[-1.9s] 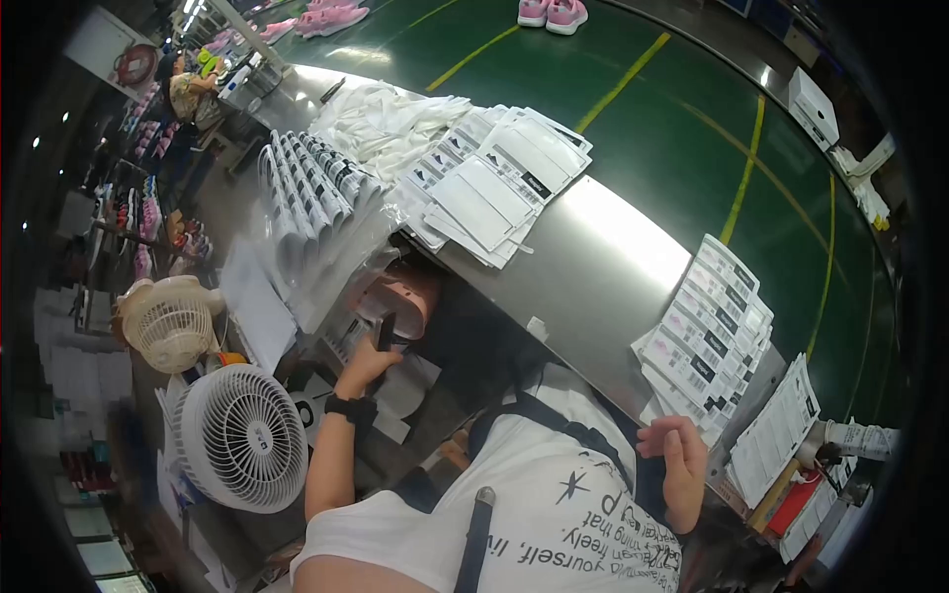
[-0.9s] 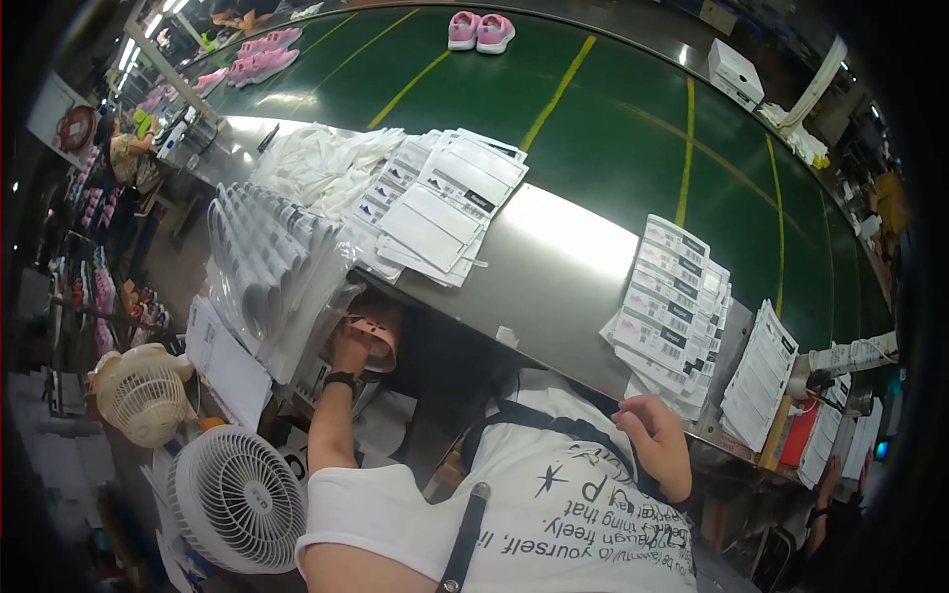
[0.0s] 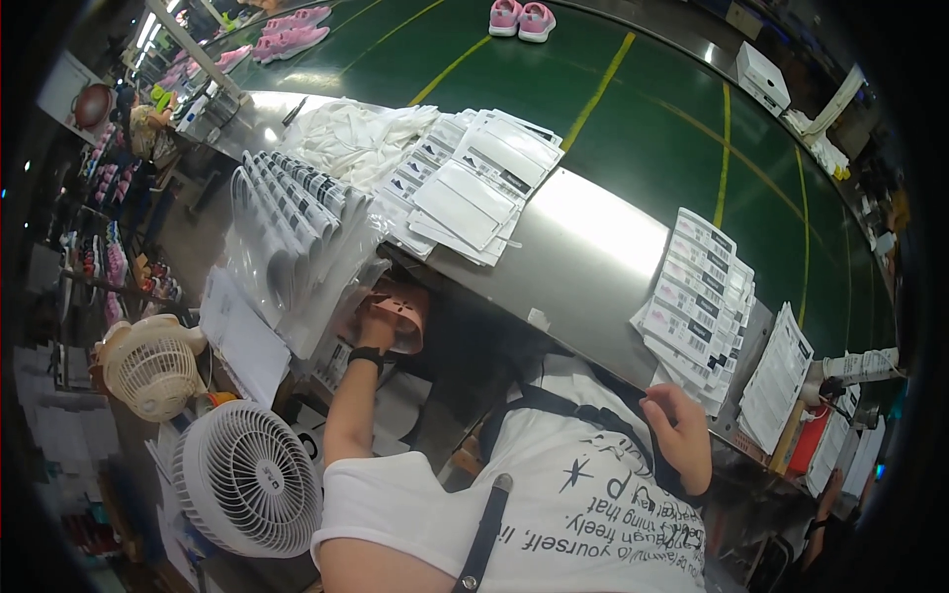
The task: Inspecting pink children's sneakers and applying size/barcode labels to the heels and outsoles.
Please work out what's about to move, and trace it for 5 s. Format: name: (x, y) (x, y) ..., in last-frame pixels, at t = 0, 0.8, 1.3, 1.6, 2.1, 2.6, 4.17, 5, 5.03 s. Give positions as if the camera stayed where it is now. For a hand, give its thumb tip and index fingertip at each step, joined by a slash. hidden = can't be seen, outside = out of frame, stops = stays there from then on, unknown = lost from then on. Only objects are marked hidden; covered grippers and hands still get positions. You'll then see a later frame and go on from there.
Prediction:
left hand: (384, 326)/(387, 318) (418, 315)/(420, 296) (503, 318)/(502, 304) (514, 361)/(515, 353) (647, 230)/(647, 193) (644, 272)/(651, 222) (727, 152)/(774, 189) (712, 224)/(720, 235) (712, 226)/(720, 236)
right hand: (649, 405)/(651, 396) (659, 416)/(662, 407) (673, 413)/(673, 408) (718, 470)/(713, 471) (537, 561)/(531, 565) (556, 548)/(548, 552) (742, 379)/(733, 374) (664, 343)/(709, 317) (662, 346)/(706, 320)

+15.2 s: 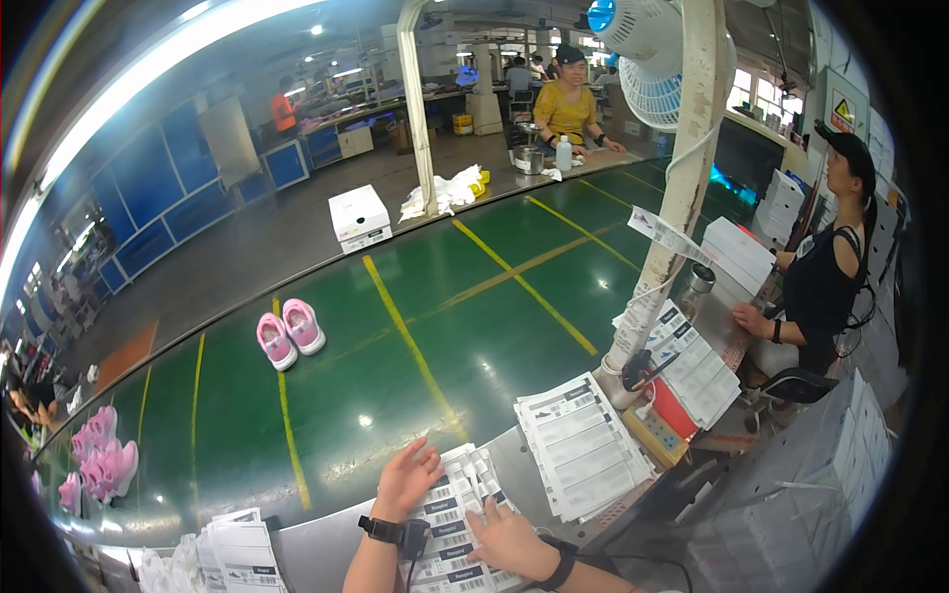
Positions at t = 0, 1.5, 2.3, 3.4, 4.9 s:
pink children's sneaker: (276, 341) (276, 341) (305, 316) (400, 490) (412, 541)
pink children's sneaker: (304, 326) (304, 326) (335, 309) (433, 478) (458, 515)
left hand: (410, 446)/(422, 442) (368, 382)/(367, 378) (320, 354)/(301, 330) (472, 576)/(458, 558) (417, 505)/(414, 509)
right hand: (471, 558)/(468, 513) (490, 557)/(485, 521) (474, 565)/(468, 531) (486, 545)/(501, 490) (443, 486)/(448, 492)

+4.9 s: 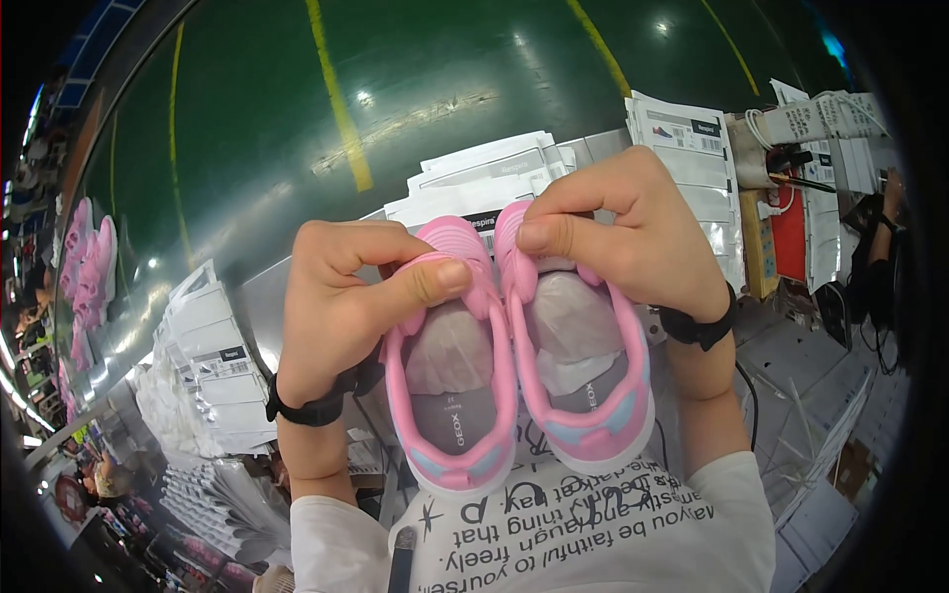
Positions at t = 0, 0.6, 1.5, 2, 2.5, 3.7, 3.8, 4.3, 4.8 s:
pink children's sneaker: (449, 356) (440, 288) (274, 368) (330, 407) (381, 373) (354, 371) (337, 351) (350, 88) (426, 10)
pink children's sneaker: (575, 338) (536, 272) (554, 279) (560, 299) (480, 321) (536, 310) (534, 287) (440, 46) outside
bunch of full barcode label sheets: (463, 212) (463, 212) (463, 212) (463, 212) (463, 212) (463, 212) (463, 212) (463, 212) (454, 304)
left hand: (466, 273)/(455, 276) (445, 357)/(435, 312) (381, 373)/(327, 307) (378, 414)/(358, 334) (412, 367)/(408, 307) (382, 259)/(358, 182) (372, 240)/(360, 171) (341, 120)/(333, 95) (402, 306)/(357, 261)
right hand: (528, 236)/(531, 247) (580, 344)/(589, 292) (601, 301)/(613, 240) (624, 323)/(637, 253) (561, 339)/(521, 259) (651, 301)/(630, 224) (642, 305)/(617, 245) (491, 68)/(483, 43) (534, 397)/(528, 336)

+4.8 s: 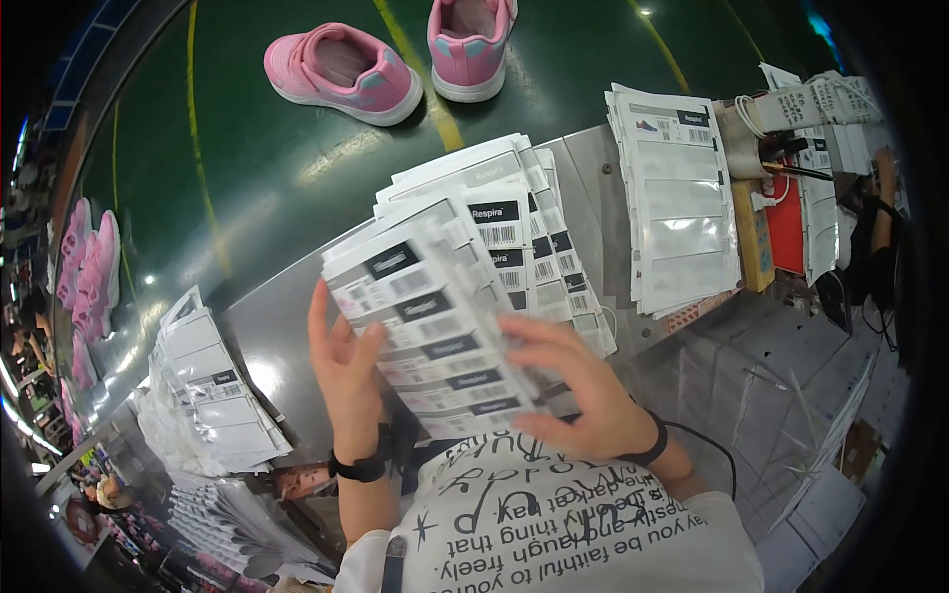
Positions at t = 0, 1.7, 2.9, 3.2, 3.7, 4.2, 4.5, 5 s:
bunch of full barcode label sheets: (427, 329) (456, 322) (539, 438) hidden hidden hidden hidden hidden
bunch of partly used label sheets: hidden (678, 213) (457, 294) (461, 322) (469, 314) (474, 304) (455, 302) (466, 307)
barcode sticker label: hidden (692, 262) hidden outside outside outside stops
left hand: (382, 327)/(336, 281) (404, 321)/(399, 286) (483, 408)/(411, 332) (446, 373)/(410, 311) (439, 372)/(394, 323) (469, 344)/(384, 292) (465, 363)/(370, 295) outside
right hand: (519, 416)/(509, 355) (704, 304)/(733, 275) (608, 359)/(616, 363) (817, 258)/(836, 237) outside (519, 309)/(566, 227) (497, 355)/(517, 244) (557, 306)/(560, 258)

